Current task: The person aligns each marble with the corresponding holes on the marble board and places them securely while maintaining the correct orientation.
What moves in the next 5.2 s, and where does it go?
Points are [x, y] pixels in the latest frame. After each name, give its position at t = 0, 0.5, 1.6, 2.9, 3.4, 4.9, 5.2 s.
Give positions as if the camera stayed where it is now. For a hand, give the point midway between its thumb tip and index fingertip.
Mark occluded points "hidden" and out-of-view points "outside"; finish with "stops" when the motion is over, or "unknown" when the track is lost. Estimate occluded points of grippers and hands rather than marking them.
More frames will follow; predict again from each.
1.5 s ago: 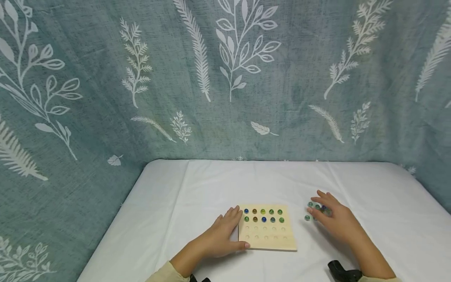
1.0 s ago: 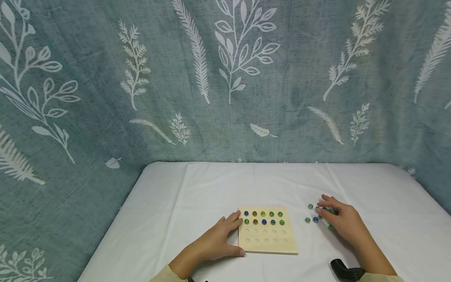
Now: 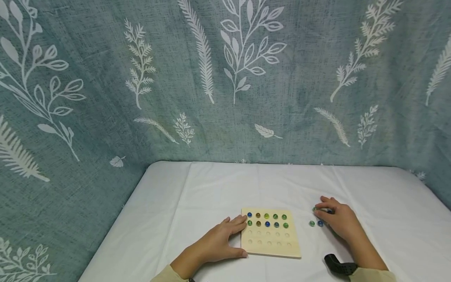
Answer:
green glass marble: [314, 209] [315, 210] [272, 215] [250, 231] stops
right hand: [315, 206] [315, 206] [274, 212] [254, 230] [256, 228] [323, 209] [321, 209]

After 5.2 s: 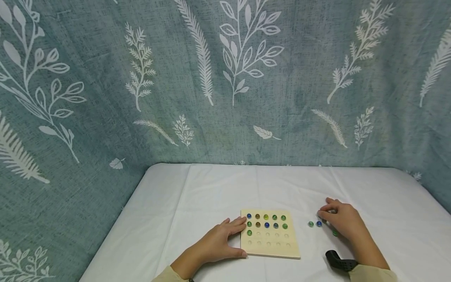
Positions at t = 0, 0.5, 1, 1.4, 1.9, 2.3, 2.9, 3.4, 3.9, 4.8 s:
green glass marble: [319, 214] [316, 211] [312, 208] [291, 207] [263, 222] [252, 238] [249, 241] stops

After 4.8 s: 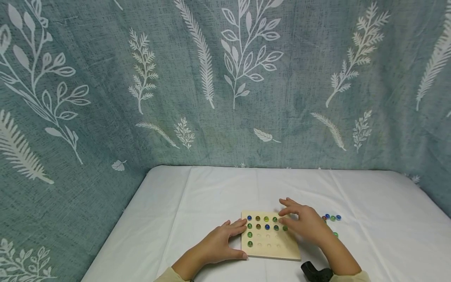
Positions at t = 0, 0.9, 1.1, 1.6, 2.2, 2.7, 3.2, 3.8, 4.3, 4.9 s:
green glass marble: hidden [310, 226] [310, 226] [309, 226] [309, 226] [295, 217] [273, 225] [262, 232] [259, 235] [259, 235]
right hand: [281, 214] [313, 221] [312, 223] [310, 224] [309, 223] [295, 215] [274, 223] [264, 230] [262, 232] unknown

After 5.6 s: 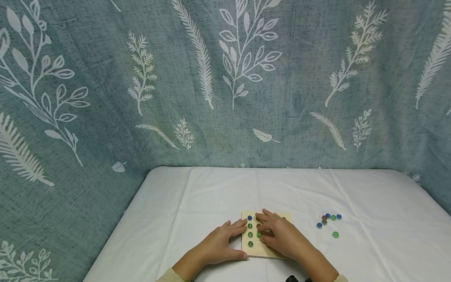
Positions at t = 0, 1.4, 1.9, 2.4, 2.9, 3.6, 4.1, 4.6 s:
blue glass marble: [319, 226] hidden [319, 225] [319, 225] [310, 216] [286, 218] [272, 228] [268, 236]
right hand: [262, 233] [300, 211] [317, 222] [319, 224] [310, 213] [287, 215] [274, 225] [270, 234]

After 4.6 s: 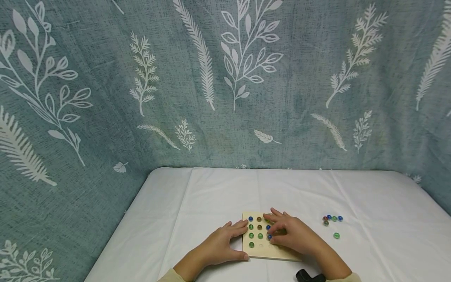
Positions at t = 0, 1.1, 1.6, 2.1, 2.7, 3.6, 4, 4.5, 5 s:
blue glass marble: [340, 219] [340, 219] [340, 219] [340, 219] [339, 219] [325, 211] [303, 216] [288, 226] [281, 234]
right hand: [271, 234] [271, 233] [293, 216] [337, 208] [338, 214] [323, 207] [304, 212] [289, 224] [282, 232]

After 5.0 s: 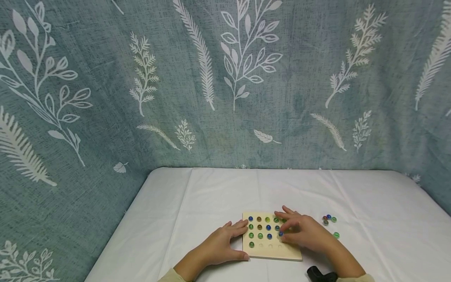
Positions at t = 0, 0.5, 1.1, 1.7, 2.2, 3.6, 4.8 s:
red glass marble: [325, 219] [325, 219] [325, 219] [325, 219] [325, 219] [324, 217] [293, 228]
right hand: [282, 232] [281, 235] [281, 234] [306, 213] [327, 209] [322, 213] [293, 227]

